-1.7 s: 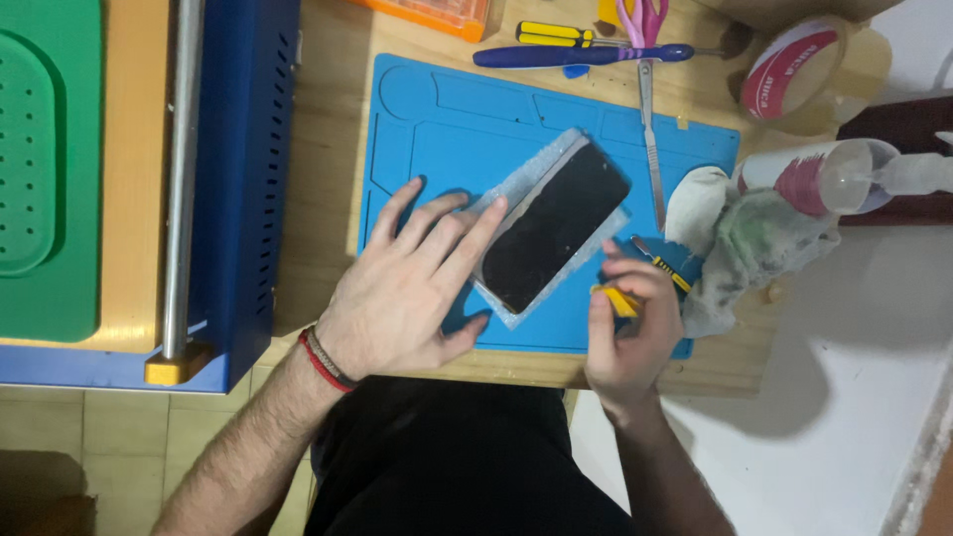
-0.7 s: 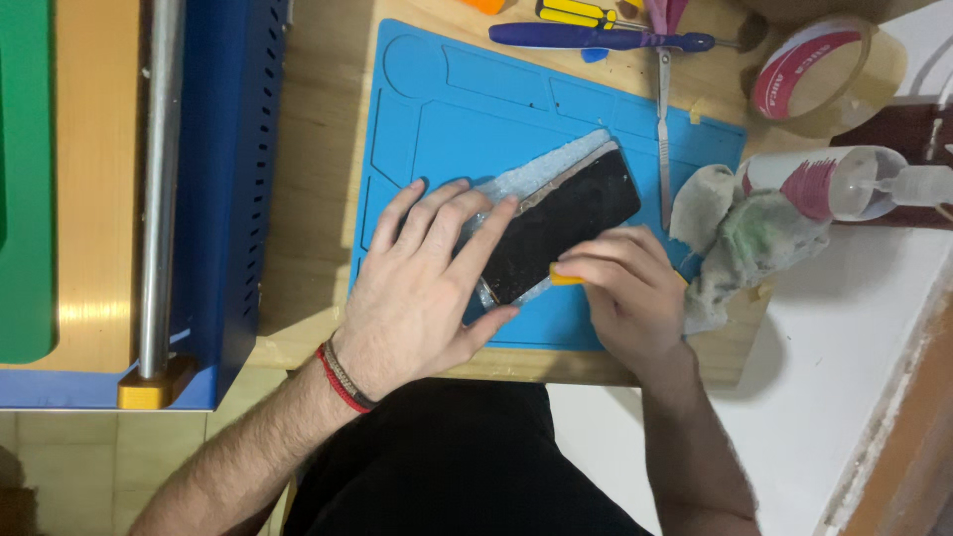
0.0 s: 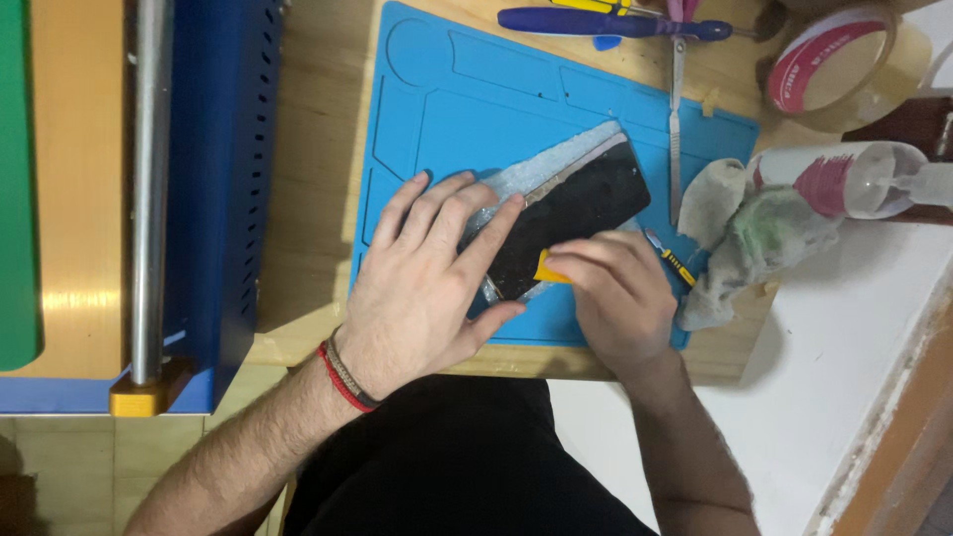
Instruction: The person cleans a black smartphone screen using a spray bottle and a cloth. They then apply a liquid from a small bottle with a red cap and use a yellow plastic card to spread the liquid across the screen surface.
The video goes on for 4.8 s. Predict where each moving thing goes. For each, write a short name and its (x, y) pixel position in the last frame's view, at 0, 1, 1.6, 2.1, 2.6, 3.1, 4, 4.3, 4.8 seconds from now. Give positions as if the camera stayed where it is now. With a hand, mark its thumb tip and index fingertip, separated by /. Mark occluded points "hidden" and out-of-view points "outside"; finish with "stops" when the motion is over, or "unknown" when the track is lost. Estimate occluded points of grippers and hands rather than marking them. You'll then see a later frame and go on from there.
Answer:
yellow plastic card: (551, 270) (517, 316) (520, 315) (579, 273) (551, 291) (527, 310) (521, 312) (516, 321) (572, 257)
right hand: (562, 259)/(547, 260) (547, 340)/(527, 299) (549, 308)/(530, 294) (602, 268)/(564, 268) (578, 285)/(548, 284) (550, 297)/(534, 289) (552, 299)/(528, 290) (551, 310)/(523, 298) (596, 256)/(558, 259)

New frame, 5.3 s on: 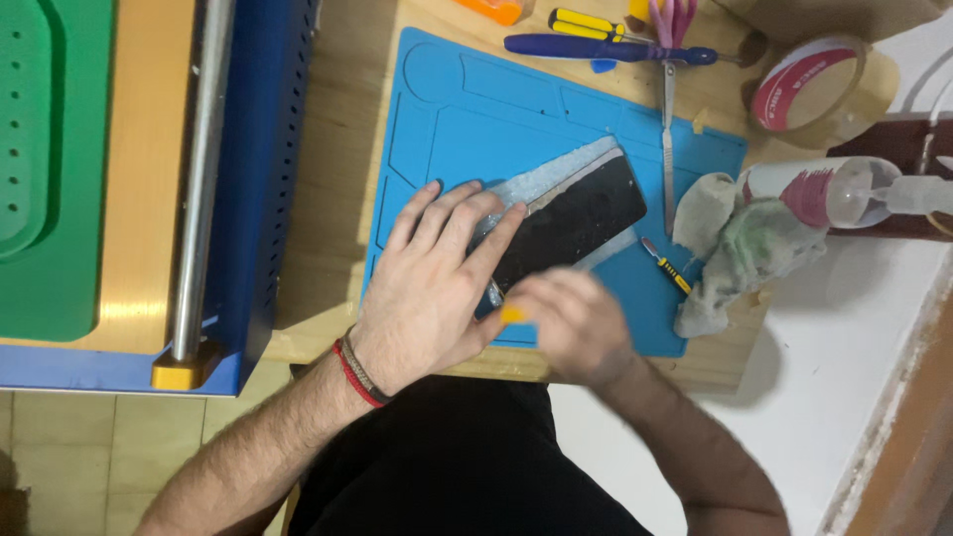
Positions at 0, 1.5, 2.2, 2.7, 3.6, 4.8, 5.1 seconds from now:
yellow plastic card: (512, 314) (515, 300) (511, 306) (546, 260) (553, 231) (537, 221) (524, 230)
black smartphone: (567, 226) (567, 224) (565, 223) (549, 222) (537, 233) (533, 245) (528, 251)
left hand: (512, 310)/(519, 208) (515, 318)/(518, 207) (510, 316)/(517, 205) (519, 319)/(516, 207) (518, 319)/(514, 206) (525, 323)/(486, 229) (524, 325)/(484, 229)
right hand: (544, 288)/(521, 289) (532, 283)/(518, 276) (531, 284)/(517, 281) (565, 254)/(537, 251) (572, 244)/(540, 239) (566, 224)/(527, 222) (549, 228)/(514, 228)

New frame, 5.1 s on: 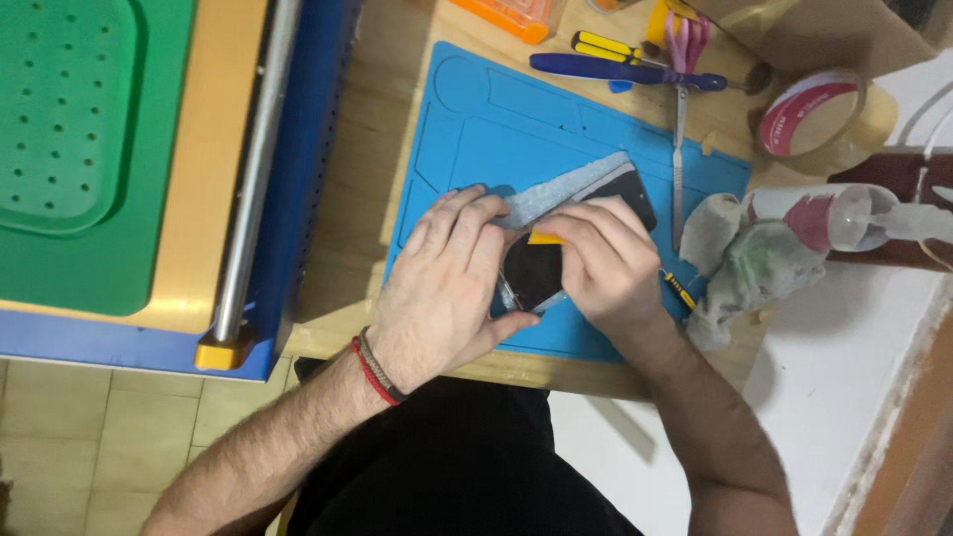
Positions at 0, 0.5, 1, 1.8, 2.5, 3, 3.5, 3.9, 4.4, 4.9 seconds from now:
yellow plastic card: (545, 238) (525, 264) (519, 293) (550, 258) (524, 310) (536, 281) (527, 293) (545, 292) (528, 305) (530, 298)
black smartphone: (545, 259) (604, 211) (586, 224) (569, 293) (548, 313) (561, 302) (556, 308) (565, 307) (551, 313) (556, 311)
pale thin wipe sheet: (561, 189) (563, 191) (565, 190) (552, 217) (596, 238) (545, 218) (547, 216) (551, 222) (576, 229) (554, 220)
left hand: (537, 331)/(505, 236) (539, 331)/(501, 241) (539, 323)/(503, 242) (523, 322)/(539, 210) (522, 323)/(529, 197) stops
right hand: (569, 237)/(534, 236) (538, 261)/(517, 259) (531, 289)/(515, 280) (562, 236)/(549, 252) (530, 289)/(519, 291) (539, 273)/(523, 274) (525, 293)/(515, 292) (547, 274)/(533, 276) (534, 280)/(523, 288) (535, 284)/(520, 292)

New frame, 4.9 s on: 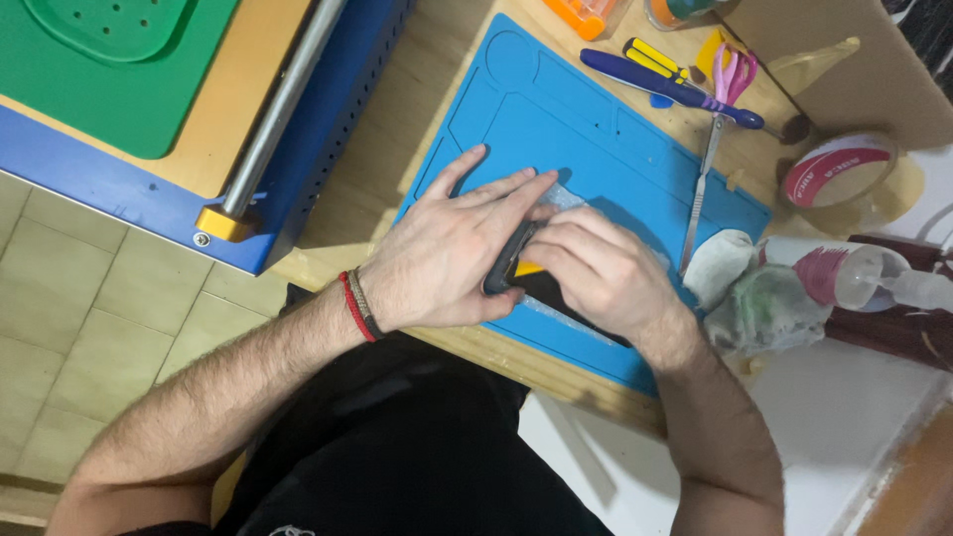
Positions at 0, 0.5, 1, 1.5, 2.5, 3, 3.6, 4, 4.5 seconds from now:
yellow plastic card: (529, 268) (533, 262) (537, 258) (531, 268) (516, 296) (540, 268) (534, 282) (532, 296) (544, 286)
black smartphone: (551, 292) (554, 288) (555, 286) (549, 290) (523, 257) (548, 289) (544, 295) (530, 256) (535, 256)
pale thin wipe sheet: (569, 201) (566, 199) (566, 197) (568, 201) (606, 231) (572, 206) (574, 209) (601, 231) (580, 212)
right hand: (537, 253)/(520, 262) (539, 250)/(523, 257) (546, 247)/(528, 255) (533, 258)/(519, 264) (527, 268)/(521, 275) (548, 251)/(531, 262) (554, 253)/(536, 266) (548, 268)/(530, 279) (563, 260)/(543, 270)

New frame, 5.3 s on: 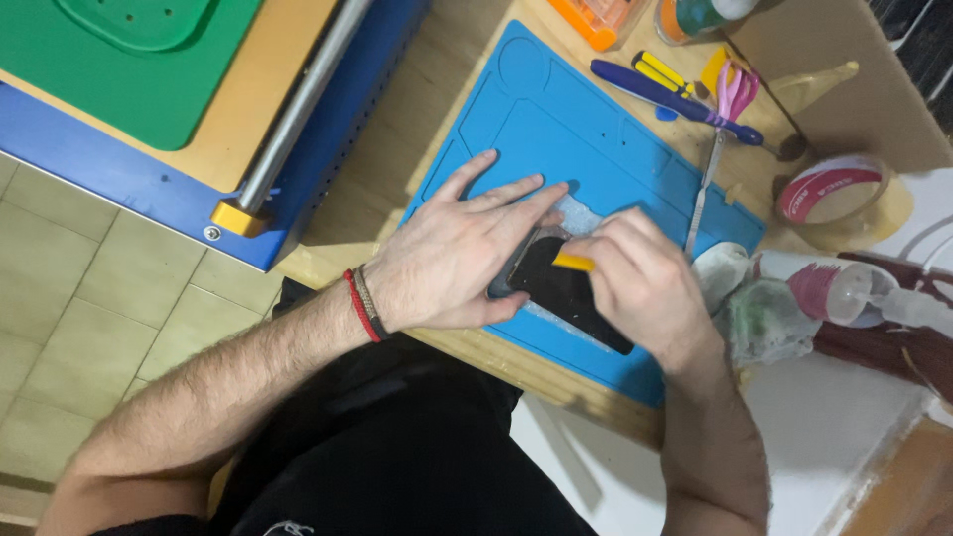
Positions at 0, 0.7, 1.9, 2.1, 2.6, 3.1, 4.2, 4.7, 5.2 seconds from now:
yellow plastic card: (573, 261) (527, 275) (535, 259) (526, 275) (514, 286) (531, 268) (531, 278) (530, 278) (511, 298)
black smartphone: (569, 290) (543, 294) (553, 290) (547, 295) (541, 301) (554, 297) (551, 302) (547, 296) (531, 256)
pale thin wipe sheet: (582, 217) (602, 222) (569, 201) (576, 209) (596, 222) (570, 206) (575, 211) (575, 211) (604, 238)
right hand: (579, 246)/(558, 256) (542, 251)/(523, 259) (542, 244)/(525, 254) (535, 249)/(522, 260) (520, 264)/(515, 269) (529, 257)/(523, 258) (530, 261)/(521, 271) (527, 268)/(517, 274) (519, 274)/(510, 280)

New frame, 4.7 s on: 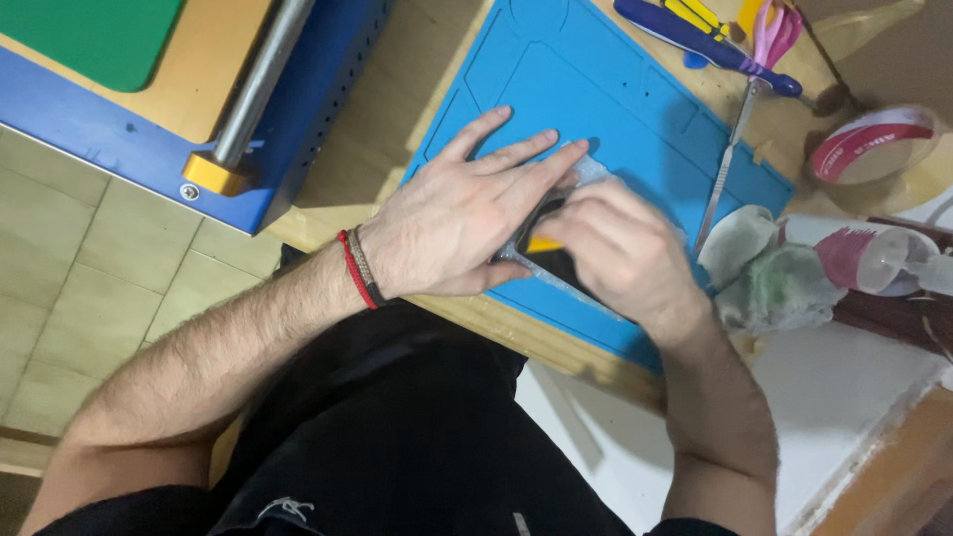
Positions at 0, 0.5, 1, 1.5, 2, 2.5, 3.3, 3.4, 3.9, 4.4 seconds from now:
yellow plastic card: (543, 244) (522, 266) (514, 276) (535, 256) (546, 247) (529, 271) (518, 277) (548, 248) (548, 232) (556, 236)
black smartphone: (560, 264) (543, 221) (547, 217) (544, 228) (561, 263) (548, 222) (549, 218) (560, 265) stops
pale thin wipe sheet: (593, 171) (624, 201) (627, 204) (622, 196) (594, 176) (626, 201) (626, 205) (591, 173) stops
right hand: (540, 234)/(528, 240) (531, 240)/(521, 247) (529, 247)/(518, 254) (553, 229)/(533, 241) (549, 231)/(538, 239) (547, 239)/(536, 249) (538, 244)/(520, 256) (553, 230)/(537, 242) (548, 211)/(534, 224) (558, 226)/(541, 239)

